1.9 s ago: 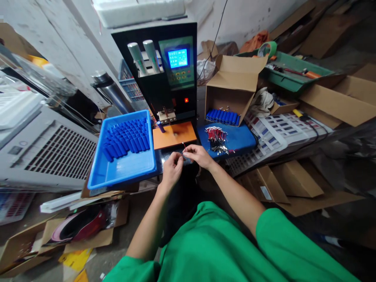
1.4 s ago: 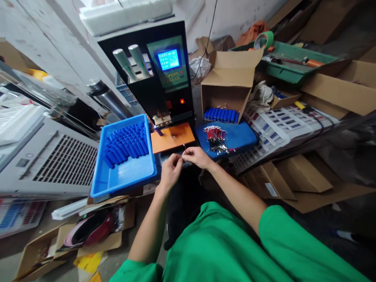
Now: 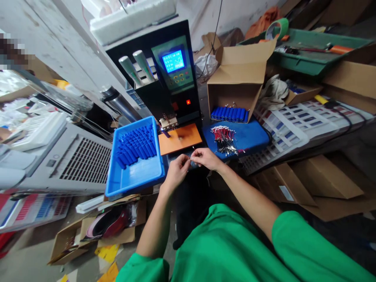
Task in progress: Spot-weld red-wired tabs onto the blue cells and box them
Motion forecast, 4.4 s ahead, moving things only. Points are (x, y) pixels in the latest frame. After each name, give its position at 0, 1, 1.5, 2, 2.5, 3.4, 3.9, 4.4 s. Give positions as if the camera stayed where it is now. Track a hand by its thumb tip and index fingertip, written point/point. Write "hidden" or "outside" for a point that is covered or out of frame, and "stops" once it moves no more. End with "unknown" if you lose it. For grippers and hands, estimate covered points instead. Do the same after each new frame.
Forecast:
blue cylindrical cell: (166, 134) (174, 135) (172, 135) (172, 136) (172, 135) (173, 136) stops
red-wired tab lead: (192, 153) (186, 135) (177, 131) (176, 132) (176, 132) (180, 137) (180, 144) (180, 147)
left hand: (191, 160)/(190, 163) (179, 135)/(179, 132) (178, 135)/(177, 130) (177, 135)/(176, 129) (177, 135)/(175, 129) (178, 135)/(179, 134) (179, 136)/(179, 135) (177, 138)/(176, 131)
right hand: (189, 158)/(193, 159) (187, 132)/(189, 134) (176, 127)/(177, 130) unknown

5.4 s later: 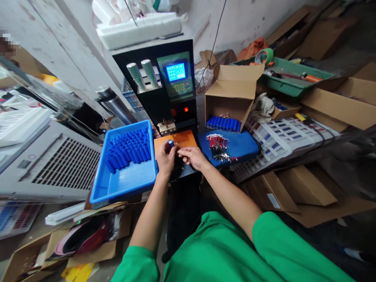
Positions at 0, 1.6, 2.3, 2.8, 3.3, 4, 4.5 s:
red-wired tab lead: (177, 152) (174, 137) stops
right hand: (177, 151)/(179, 152) (172, 132)/(176, 137) (170, 132)/(176, 136) unknown

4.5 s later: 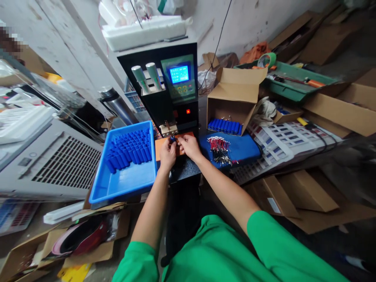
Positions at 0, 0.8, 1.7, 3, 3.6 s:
blue cylindrical cell: (173, 141) (197, 130) (240, 127) hidden (235, 124)
red-wired tab lead: (177, 139) (202, 132) hidden hidden hidden
left hand: (176, 141)/(177, 139) (181, 145)/(179, 141) stops
right hand: (175, 135)/(178, 141) (199, 130)/(198, 129) (238, 131)/(239, 122) (227, 139)/(229, 141) (233, 118)/(235, 123)

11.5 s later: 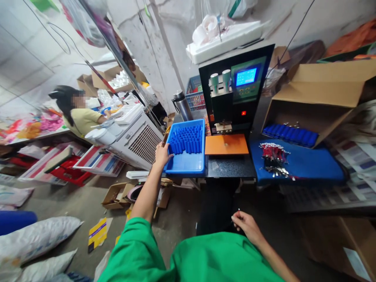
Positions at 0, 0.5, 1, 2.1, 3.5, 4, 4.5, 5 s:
blue cylindrical cell: (170, 150) (170, 156) (208, 145) (222, 134) stops
red-wired tab lead: (239, 213) (240, 212) (238, 203) (227, 130) (225, 130) (225, 132) stops
left hand: (173, 154)/(169, 144) (171, 158)/(172, 153) (212, 147)/(211, 143) (227, 136)/(226, 133) stops
right hand: (230, 215)/(234, 221) (233, 215)/(234, 222) (230, 209)/(232, 214) (228, 127)/(227, 130) (225, 127)/(226, 132) (225, 127)/(226, 132) (225, 127)/(225, 132) (226, 135)/(227, 137)

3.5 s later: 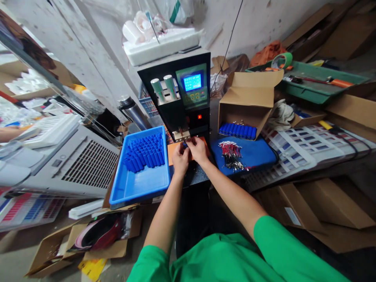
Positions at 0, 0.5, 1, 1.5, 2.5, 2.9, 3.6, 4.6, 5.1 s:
red-wired tab lead: (187, 141) (187, 143) (187, 142) (188, 144) (189, 152) (189, 152) (192, 144) (188, 142) (187, 143)
left hand: (189, 146)/(188, 143) (189, 147)/(187, 143) (189, 145)/(188, 143) (190, 145)/(188, 144) (189, 155)/(189, 156) (185, 155)/(187, 153) (188, 147)/(189, 148) stops
right hand: (186, 138)/(188, 142) (186, 138)/(188, 142) (186, 138)/(187, 142) (188, 145)/(191, 147) (189, 151)/(191, 151) (190, 149)/(193, 151) (192, 140)/(197, 145) (185, 139)/(191, 144) unknown

